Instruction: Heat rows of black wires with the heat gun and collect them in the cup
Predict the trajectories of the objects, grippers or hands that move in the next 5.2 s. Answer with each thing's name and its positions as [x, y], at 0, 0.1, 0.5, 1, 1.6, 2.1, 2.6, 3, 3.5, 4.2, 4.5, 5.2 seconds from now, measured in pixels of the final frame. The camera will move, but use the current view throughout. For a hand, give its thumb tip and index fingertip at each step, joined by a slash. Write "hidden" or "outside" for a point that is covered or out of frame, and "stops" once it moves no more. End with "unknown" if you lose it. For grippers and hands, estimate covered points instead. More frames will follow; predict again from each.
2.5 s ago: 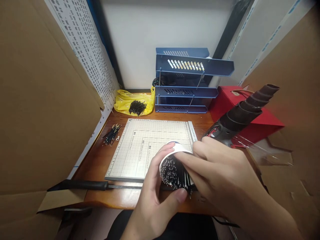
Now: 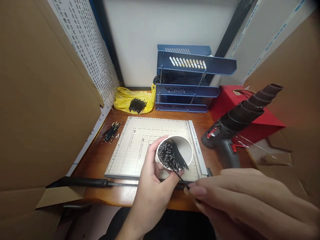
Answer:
white paper cup of black wires: [174, 154] [175, 153] [176, 152] [175, 150] [179, 148] [183, 149] [179, 141] [176, 126] [173, 134] [171, 105] [171, 108] [172, 108]
left hand: [181, 166]/[165, 139] [181, 167]/[165, 139] [180, 167]/[166, 136] [182, 162]/[167, 136] [190, 168]/[175, 134] [198, 164]/[182, 131] [163, 136]/[171, 128] [159, 144]/[164, 141] [162, 146]/[166, 140] [157, 149]/[158, 155] [158, 150]/[158, 157] [158, 127]/[155, 133]

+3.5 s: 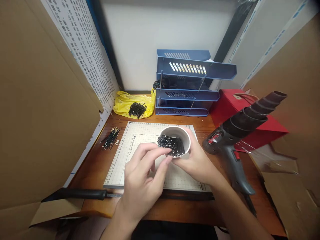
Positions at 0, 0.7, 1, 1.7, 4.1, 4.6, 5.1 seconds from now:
white paper cup of black wires: [174, 142] [172, 110] stops
bunch of black wires: hidden hidden hidden hidden hidden [179, 153] [184, 161]
left hand: [164, 157]/[169, 151] [158, 158]/[159, 163] [159, 158]/[160, 165] [159, 133]/[156, 139] unknown
right hand: [167, 154]/[171, 130] [166, 117]/[175, 107] [165, 117]/[177, 108] outside unknown

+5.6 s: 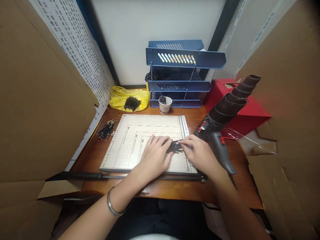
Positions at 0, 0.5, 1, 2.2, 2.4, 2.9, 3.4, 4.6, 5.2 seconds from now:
bunch of black wires: [174, 147] [172, 147] [170, 148] [167, 148] [167, 148] [167, 148] [171, 148] stops
left hand: [172, 153]/[174, 142] [168, 142]/[168, 144] [168, 142]/[166, 144] [137, 100]/[134, 98] [134, 105]/[130, 103] [164, 139]/[161, 138] [164, 140]/[167, 142] [168, 141]/[168, 144] [168, 140]/[170, 143]
right hand: [184, 144]/[178, 145] [194, 148]/[192, 148] [197, 154]/[194, 155] [192, 161]/[190, 162] [186, 156]/[184, 156] [173, 141]/[173, 141] [181, 134]/[178, 137] [180, 133]/[178, 137] [187, 142]/[182, 145]

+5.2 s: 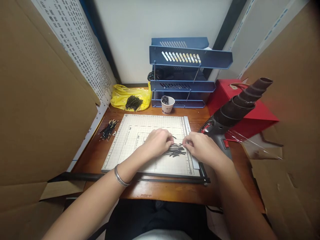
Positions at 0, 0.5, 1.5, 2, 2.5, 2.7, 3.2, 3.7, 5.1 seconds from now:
bunch of black wires: [174, 150] [175, 150] [175, 151] [173, 150] [178, 151] [180, 151] [178, 151] [176, 151] [175, 152]
left hand: [171, 141]/[173, 145] [171, 141]/[173, 146] [173, 143]/[174, 147] [172, 136]/[173, 136] [180, 143]/[180, 146] [182, 143]/[182, 145] [174, 153]/[174, 155] [179, 165]/[177, 153] [168, 158]/[169, 160]
right hand: [190, 144]/[185, 147] [188, 144]/[185, 148] [185, 144]/[181, 147] [187, 142]/[186, 146] [192, 146]/[188, 148] [195, 146]/[192, 148] [188, 150]/[185, 150] [186, 157]/[183, 159] [190, 150]/[187, 150]

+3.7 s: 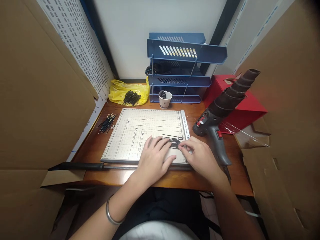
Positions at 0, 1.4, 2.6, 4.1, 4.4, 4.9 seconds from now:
left hand: [175, 154]/[173, 143] [165, 147]/[166, 150] [170, 143]/[169, 147] [171, 154]/[173, 157] [141, 112]/[142, 111] [156, 90]/[157, 90]
right hand: [182, 147]/[179, 149] [186, 140]/[183, 141] [185, 148]/[184, 150] [176, 154]/[172, 157] [185, 154]/[183, 150] [189, 164]/[187, 162]

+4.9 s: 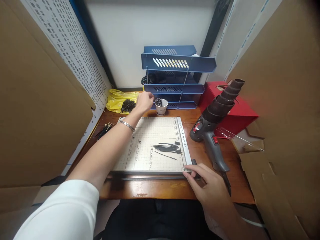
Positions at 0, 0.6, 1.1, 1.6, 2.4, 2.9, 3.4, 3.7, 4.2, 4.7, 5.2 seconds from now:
left hand: [152, 99]/[153, 99] [133, 107]/[130, 109] [131, 114]/[127, 114] [132, 113]/[128, 113] [131, 114]/[127, 114] [132, 114]/[128, 114] [146, 122]/[146, 120] [165, 162]/[167, 159] [170, 155]/[171, 153] [174, 156]/[175, 149] [181, 168]/[177, 150]
right hand: [187, 172]/[185, 171] [187, 173]/[185, 172] [186, 172]/[185, 171] [187, 173]/[186, 171] [188, 195]/[182, 187] unknown

